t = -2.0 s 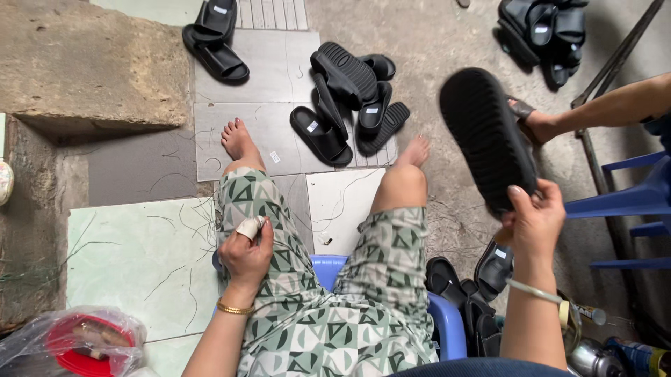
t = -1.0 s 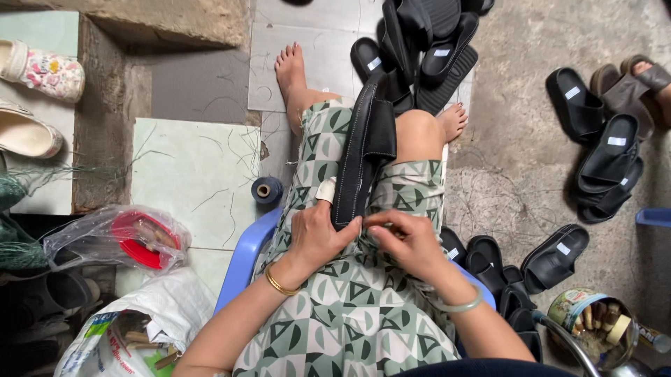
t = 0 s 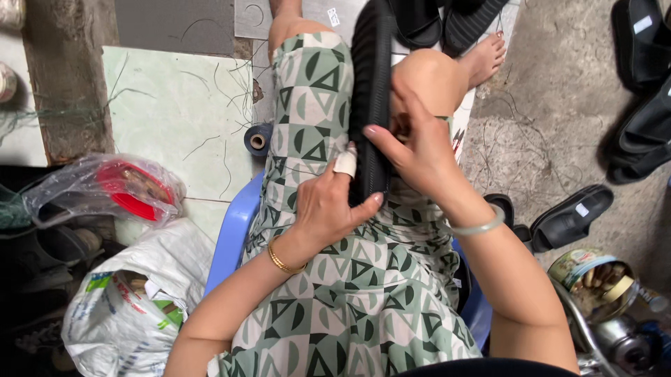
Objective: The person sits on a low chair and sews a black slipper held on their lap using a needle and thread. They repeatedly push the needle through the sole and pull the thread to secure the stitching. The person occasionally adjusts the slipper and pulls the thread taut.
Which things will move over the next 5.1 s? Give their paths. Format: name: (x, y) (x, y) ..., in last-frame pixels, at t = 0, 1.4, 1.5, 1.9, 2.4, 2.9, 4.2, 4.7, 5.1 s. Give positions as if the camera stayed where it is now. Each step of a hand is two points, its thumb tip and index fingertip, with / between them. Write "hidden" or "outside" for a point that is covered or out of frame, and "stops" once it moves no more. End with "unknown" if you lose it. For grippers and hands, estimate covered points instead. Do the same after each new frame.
black slipper: (370, 103) (374, 112) (378, 110) (379, 105) (348, 114) (365, 117) (382, 121) (372, 123) (372, 123)
wooden-handled sewing awl: hidden (423, 209) (423, 204) (405, 203) (388, 204) (421, 216) (405, 203) (418, 203) (426, 203)
thin dark sewing thread: hidden hidden hidden hidden hidden (349, 223) (359, 204) (305, 192) (247, 180)
left hand: (383, 203)/(356, 150) (375, 222)/(365, 166) (374, 222)/(360, 187) (374, 218)/(369, 172) (275, 243)/(328, 150) (334, 233)/(337, 190) (362, 225)/(357, 228) (207, 187)/(207, 168) outside
right hand: (369, 137)/(393, 85) (434, 232)/(385, 199) (427, 228)/(389, 196) (408, 213)/(389, 199) (343, 248)/(342, 203) (352, 243)/(379, 259) (398, 225)/(375, 194) (457, 269)/(440, 274) (428, 181)/(415, 163)

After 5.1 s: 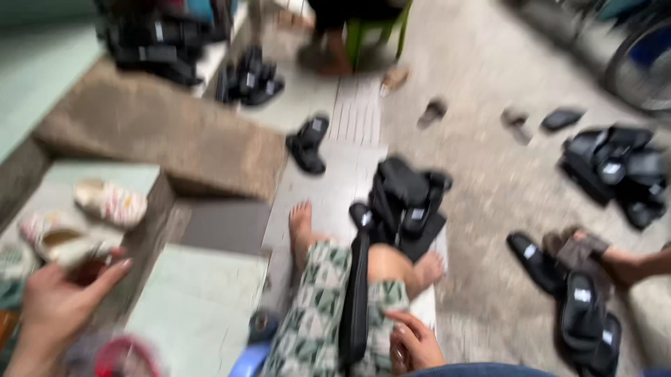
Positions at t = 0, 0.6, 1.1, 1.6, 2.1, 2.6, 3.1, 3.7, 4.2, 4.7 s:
black slipper: (355, 296) (355, 296) (355, 296) (365, 297) (361, 296) (362, 293) (369, 295) (363, 288) stops
wooden-handled sewing awl: (401, 354) (384, 353) (405, 347) (399, 269) (395, 207) (418, 165) (643, 238) (627, 298) (655, 287) outside
thin dark sewing thread: (271, 319) (213, 300) hidden hidden hidden (394, 266) (542, 266) (451, 272) (383, 277) hidden
left hand: (123, 269)/(119, 258) (109, 260)/(92, 249) (340, 342)/(331, 290) (365, 373)/(348, 312) (364, 375)/(338, 361) (367, 375)/(348, 314) (370, 370)/(354, 313) (298, 342)/(289, 339) (299, 345)/(288, 348) (272, 332)/(259, 329)
right hand: (398, 329)/(387, 318) (368, 358)/(375, 362) (409, 310)/(393, 305) (390, 365)/(395, 369) (393, 205)/(402, 208) (417, 171)/(422, 174) (607, 229)/(617, 236) (624, 242)/(627, 251) unknown

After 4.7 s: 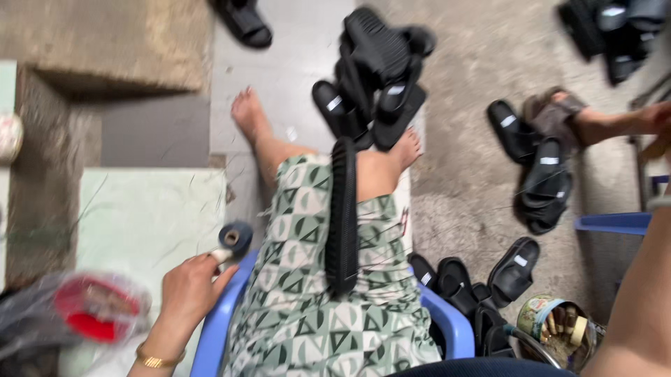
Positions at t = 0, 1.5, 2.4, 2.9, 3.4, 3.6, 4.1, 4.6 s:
wooden-handled sewing awl: (657, 147) (379, 282) (367, 282) (365, 282) (359, 274) (358, 274) (348, 279) (425, 278)
thin dark sewing thread: hidden (344, 280) (336, 277) (336, 277) (336, 277) (335, 277) (332, 275) (366, 273)
left hand: (236, 274)/(219, 273) (319, 297)/(308, 268) (341, 306)/(328, 240) (338, 307)/(329, 241) (340, 301)/(330, 242) (339, 300)/(322, 265) (319, 285)/(317, 290) (345, 295)/(309, 297)
right hand: (640, 141)/(651, 136) (362, 294)/(357, 280) (376, 298)/(351, 274) (376, 295)/(349, 270) (364, 285)/(350, 252) (359, 285)/(352, 251) (355, 290)/(339, 258) (430, 289)/(413, 256)

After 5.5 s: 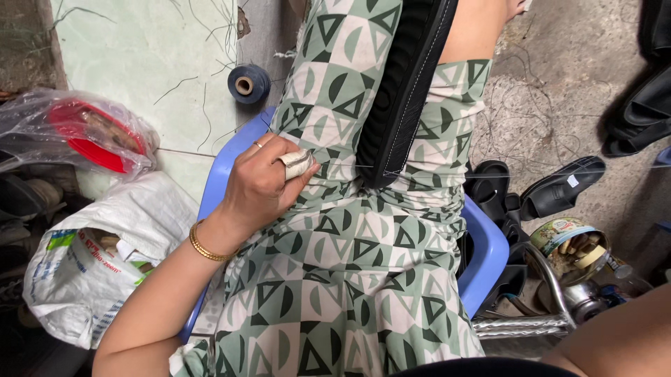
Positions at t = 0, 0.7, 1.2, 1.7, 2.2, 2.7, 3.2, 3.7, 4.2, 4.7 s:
wooden-handled sewing awl: hidden (449, 208) (435, 193) (422, 180) (434, 179) (423, 178) (409, 176) (436, 188) (464, 200) (484, 203)
thin dark sewing thread: (388, 170) (363, 147) (365, 155) (392, 174) (384, 172) (375, 169) (365, 166) (383, 158) stops
left hand: (315, 164)/(299, 172) (276, 10)/(289, 31) (237, 56)/(215, 22) (406, 191)/(372, 108) (394, 197)/(370, 118) (355, 163)/(337, 155) (353, 179)/(363, 136) (326, 158)/(305, 156) (318, 145)/(302, 153) (260, 118)/(250, 116)
right hand: (457, 187)/(473, 169) (411, 214)/(430, 225) (469, 190)/(463, 163) (430, 200)/(408, 163) (451, 196)/(404, 159) (412, 191)/(421, 151) (413, 181)/(403, 153) (455, 206)/(479, 217) (418, 208)/(421, 190) (629, 150)/(642, 146)

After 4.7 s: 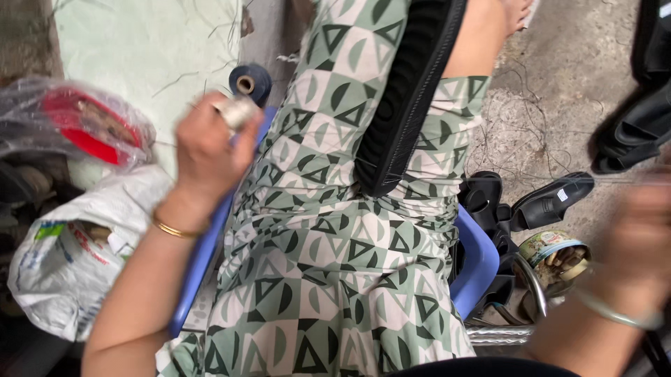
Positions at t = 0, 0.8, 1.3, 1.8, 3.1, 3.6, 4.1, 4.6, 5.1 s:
black slipper: (411, 89) (411, 89) (421, 82) (425, 88) (416, 90) (412, 94) stops
wooden-handled sewing awl: (482, 215) (514, 221) (428, 187) (444, 180) (455, 189) (454, 182) (447, 197) (458, 205) (473, 216)
thin dark sewing thread: (383, 168) (369, 165) (396, 179) (396, 179) (411, 178) (395, 178) (396, 169) (384, 162) (364, 146)
left hand: (266, 124)/(255, 121) (227, 33)/(230, 52) (398, 211)/(380, 124) (388, 206)/(373, 145) (393, 206)/(357, 177) (367, 198)/(328, 211) (352, 167)/(331, 179) (284, 113)/(287, 103) (227, 14)/(221, 43)
right hand: (622, 169)/(634, 166) (534, 194)/(538, 202) (432, 206)/(414, 170) (445, 201)/(414, 166) (464, 200)/(444, 149) (433, 192)/(438, 181) (419, 205)/(418, 195) unknown

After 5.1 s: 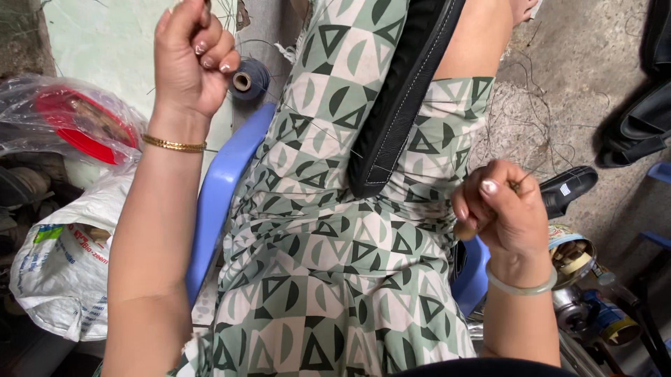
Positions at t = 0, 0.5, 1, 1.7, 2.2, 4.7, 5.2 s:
black slipper: (407, 89) (407, 89) (422, 95) (418, 91) (429, 84) (396, 138) (400, 135)
wooden-handled sewing awl: (472, 222) (435, 183) (435, 181) (429, 182) (426, 177) (405, 226) (400, 223)
thin dark sewing thread: (362, 157) (382, 175) (382, 175) (373, 169) (368, 167) (351, 204) (351, 204)
left hand: (218, 8)/(212, 39) (396, 211)/(368, 109) (397, 202)/(378, 126) (372, 197)/(351, 140) (362, 172)/(363, 167) (291, 142)/(272, 83) (357, 249)/(385, 142)
right hand: (486, 188)/(498, 208) (445, 205)/(425, 167) (443, 202)/(416, 164) (414, 197)/(431, 148) (419, 189)/(424, 150) (421, 243)/(400, 213) (411, 244)/(389, 210)

